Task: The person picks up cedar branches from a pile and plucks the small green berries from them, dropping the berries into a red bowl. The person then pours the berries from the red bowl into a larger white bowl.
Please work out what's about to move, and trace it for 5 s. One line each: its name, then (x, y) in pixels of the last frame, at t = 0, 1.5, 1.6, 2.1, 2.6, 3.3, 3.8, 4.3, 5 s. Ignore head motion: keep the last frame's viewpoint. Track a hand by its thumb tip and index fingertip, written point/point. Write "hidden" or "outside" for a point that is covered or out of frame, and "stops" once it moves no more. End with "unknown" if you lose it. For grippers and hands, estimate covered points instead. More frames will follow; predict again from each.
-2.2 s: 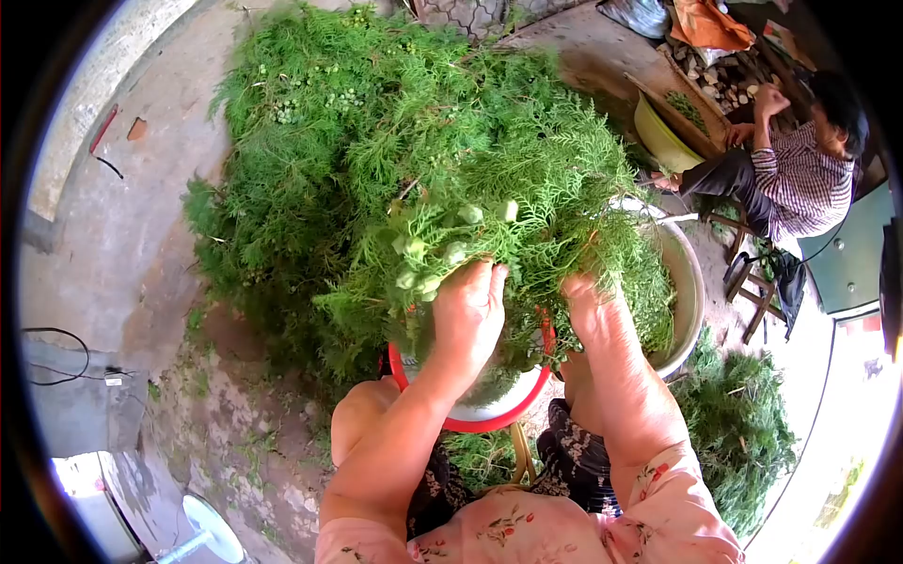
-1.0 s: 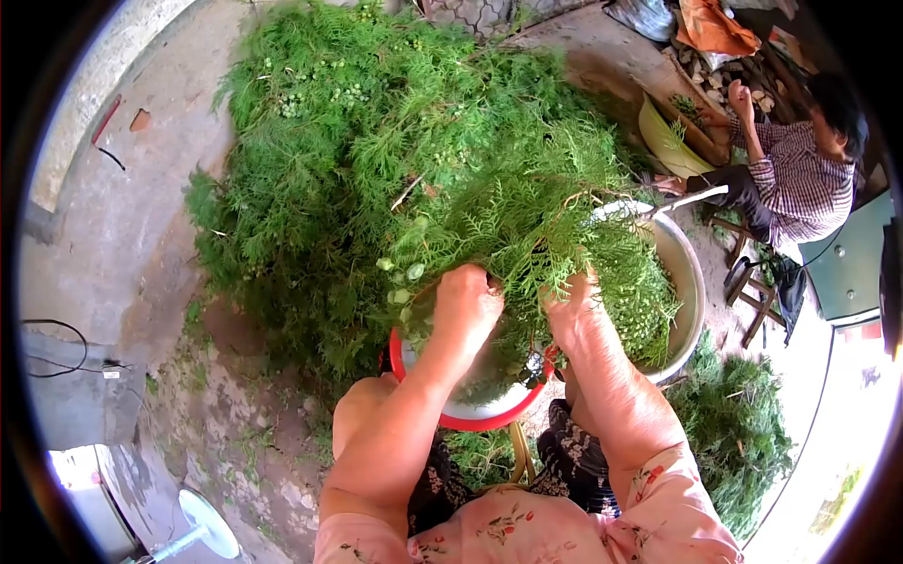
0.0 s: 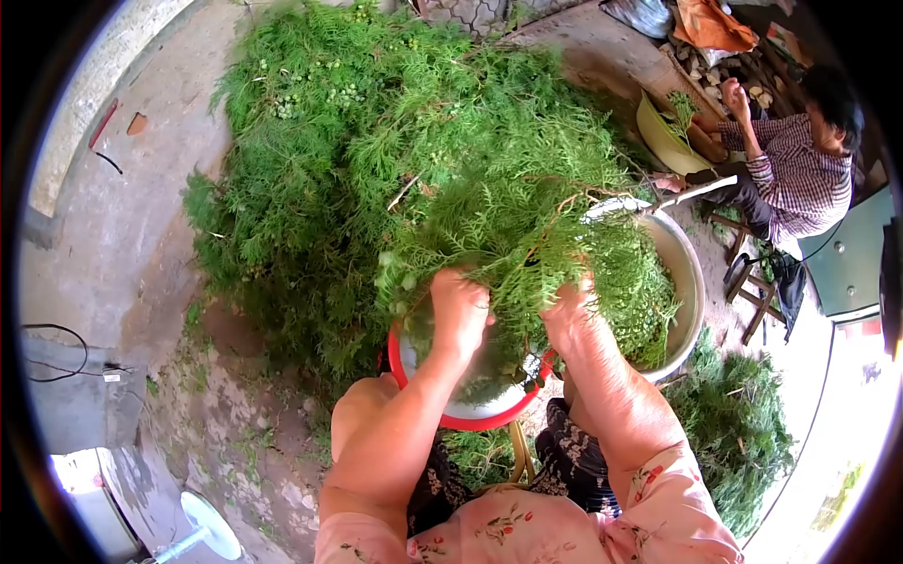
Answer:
leafy cedar branch with green berries: (528, 240) (497, 249) (498, 249) (514, 242) (534, 233) (526, 242) (523, 249) (523, 246) (540, 246)
left hand: (480, 280)/(488, 272) (496, 286)/(492, 300) (497, 290)/(493, 304) (502, 351)/(503, 362) (480, 376)/(482, 369) (506, 308)/(484, 283) (484, 267)/(471, 256) (476, 278)/(479, 272) (481, 320)/(486, 324)
right hand: (574, 239)/(552, 236) (568, 238)/(544, 227) (572, 236)/(545, 227) (596, 245)/(576, 233) (623, 238)/(600, 221) (596, 247)/(567, 237) (586, 253)/(556, 247) (583, 252)/(556, 251) (582, 268)/(592, 258)

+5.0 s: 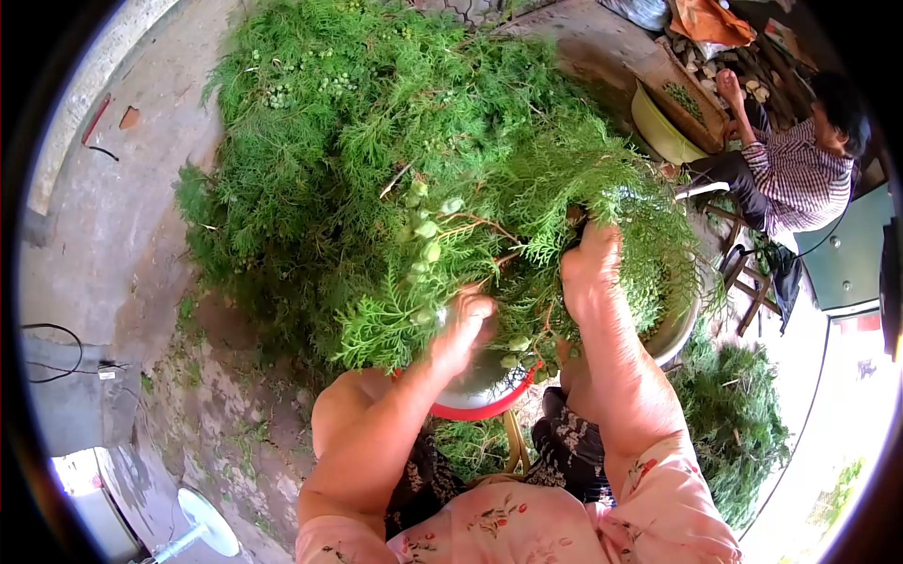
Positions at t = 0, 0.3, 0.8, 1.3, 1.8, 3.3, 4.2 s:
leafy cedar branch with green berries: (533, 233) (538, 228) (575, 220) (628, 209) (545, 225) (537, 245) (550, 236)
left hand: (474, 306)/(479, 311) (491, 309)/(495, 316) (482, 361)/(480, 364) (438, 305)/(455, 309) (457, 260)/(455, 256) (498, 283)/(486, 283) (454, 274)/(453, 291)
right hand: (576, 254)/(587, 245) (580, 250)/(587, 247) (625, 210)/(615, 196) (647, 202)/(642, 195) (548, 220)/(527, 207) (540, 253)/(520, 239) (542, 239)/(528, 219)

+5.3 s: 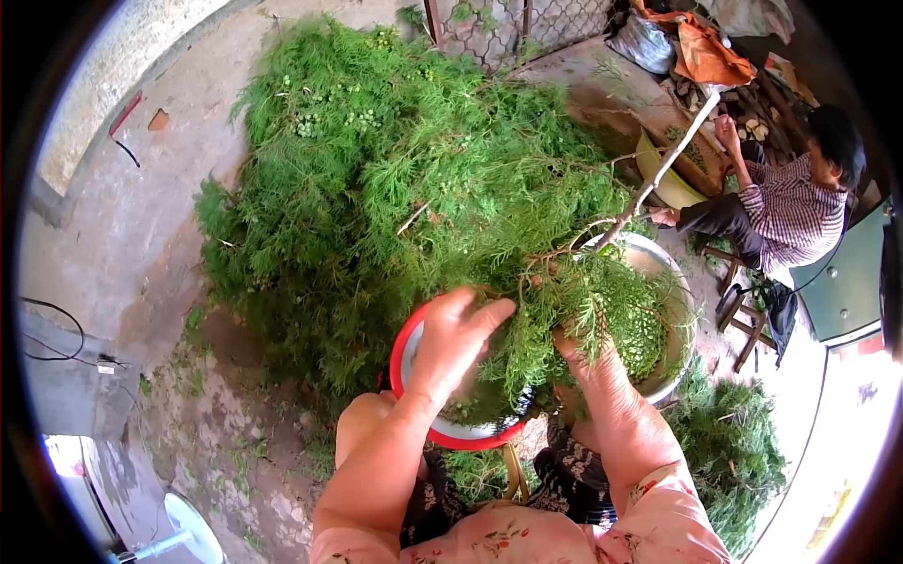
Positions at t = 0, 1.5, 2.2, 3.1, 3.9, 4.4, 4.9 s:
leafy cedar branch with green berries: (550, 271) (531, 286) (573, 275) (609, 275) (526, 272) (469, 274) (378, 295)
left hand: (502, 302)/(500, 309) (492, 308)/(499, 307) (434, 317)/(443, 304) (447, 318)/(449, 304) (488, 325)/(498, 317) (472, 337)/(485, 327) (395, 276)/(408, 269)
right hand: (549, 271)/(541, 257) (527, 291)/(510, 283) (600, 286)/(602, 283) (650, 255)/(634, 248) (545, 291)/(520, 278) (532, 282)/(536, 260) (591, 251)/(588, 240)

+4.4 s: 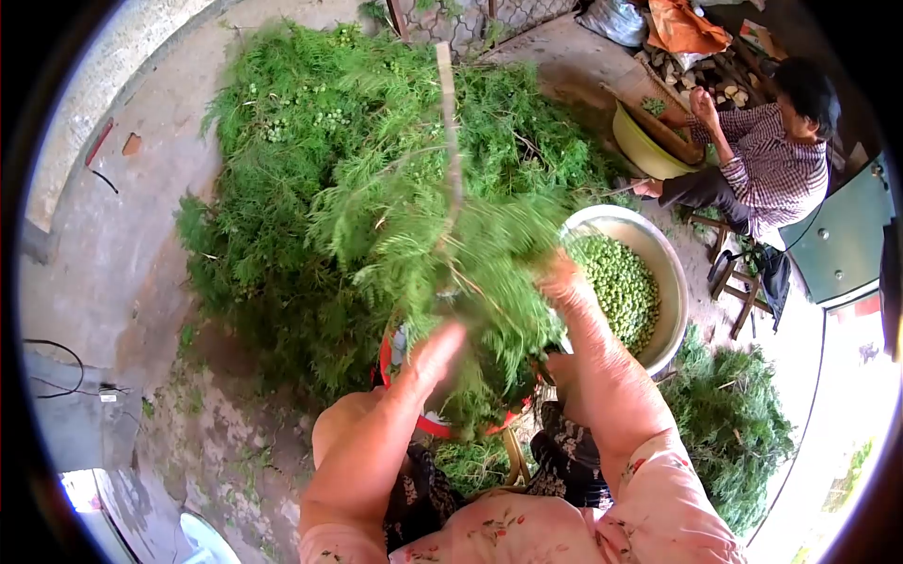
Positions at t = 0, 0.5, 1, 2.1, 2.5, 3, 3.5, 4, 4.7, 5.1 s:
leafy cedar branch with green berries: (444, 261) (351, 291) (347, 262) (382, 263) (377, 258) (382, 256) (396, 266) (390, 269) (376, 273) (364, 253)
left hand: (452, 324)/(466, 313) (366, 270)/(379, 262) (371, 302)/(373, 268) (401, 300)/(391, 270) (395, 289)/(397, 267) (394, 292)/(393, 264) (401, 297)/(402, 267) (384, 328)/(398, 277) (385, 277)/(392, 265) (384, 279)/(384, 265)
right hand: (507, 263)/(510, 240) (562, 225)/(558, 214) (469, 276)/(464, 268) (452, 298)/(445, 281) (450, 293)/(453, 282) (449, 282)/(452, 273) (452, 285)/(464, 282) (457, 280)/(486, 293) (545, 205)/(529, 242) (499, 237)/(493, 200)

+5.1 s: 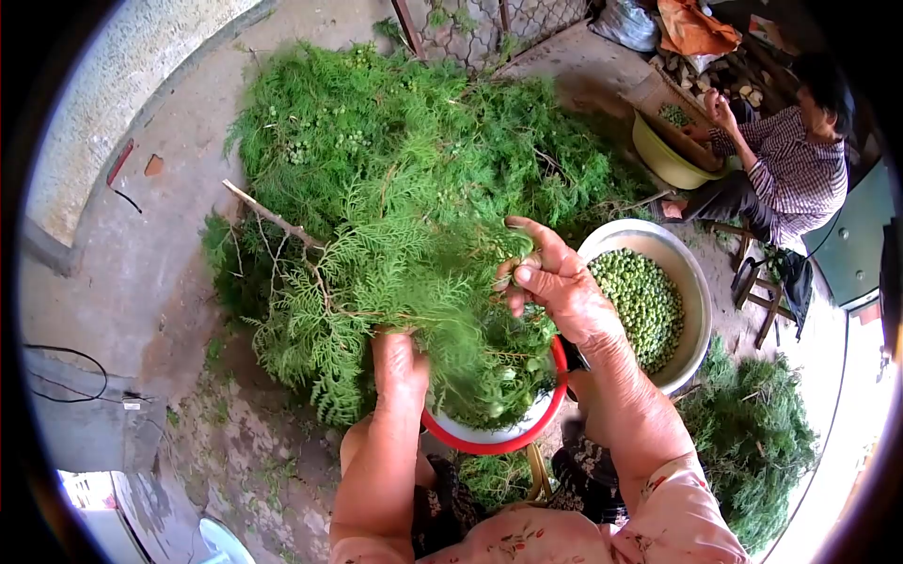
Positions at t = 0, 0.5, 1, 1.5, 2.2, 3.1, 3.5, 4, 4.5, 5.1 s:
leafy cedar branch with green berries: (388, 282) (378, 285) (408, 282) (411, 290) (350, 298) (352, 316) (306, 339) (330, 401) (338, 407) hidden
left hand: (408, 305)/(408, 291) (391, 302)/(399, 288) (437, 319)/(425, 293) (418, 346)/(433, 307) (325, 320)/(343, 295) (329, 319)/(354, 297) (294, 354)/(305, 324) (306, 399)/(331, 372) (323, 405)/(358, 389) unknown
right hand: (518, 267)/(512, 228) (506, 269)/(500, 267) (450, 318)/(454, 289) (458, 325)/(455, 321) (500, 298)/(493, 299) (464, 320)/(469, 310) (513, 338)/(514, 329) (456, 388)/(450, 359) (416, 441)/(432, 425) (538, 328)/(538, 347)

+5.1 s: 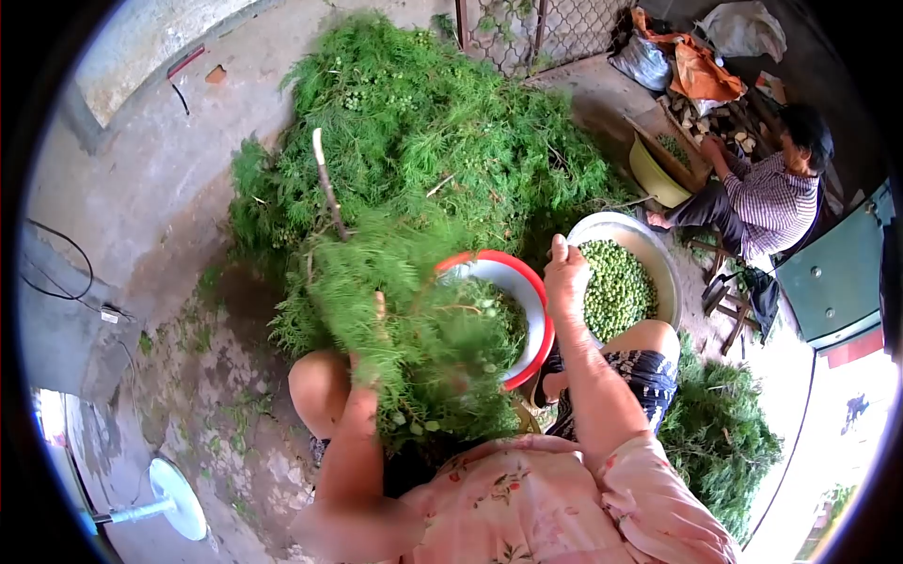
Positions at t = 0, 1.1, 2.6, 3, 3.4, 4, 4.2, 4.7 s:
right hand: (555, 237)/(551, 259) (496, 273)/(492, 281) (507, 259)/(502, 260) (445, 296)/(444, 271) (442, 290)/(439, 272) (441, 305)/(439, 269) (468, 260)/(468, 255) (479, 263)/(471, 272)

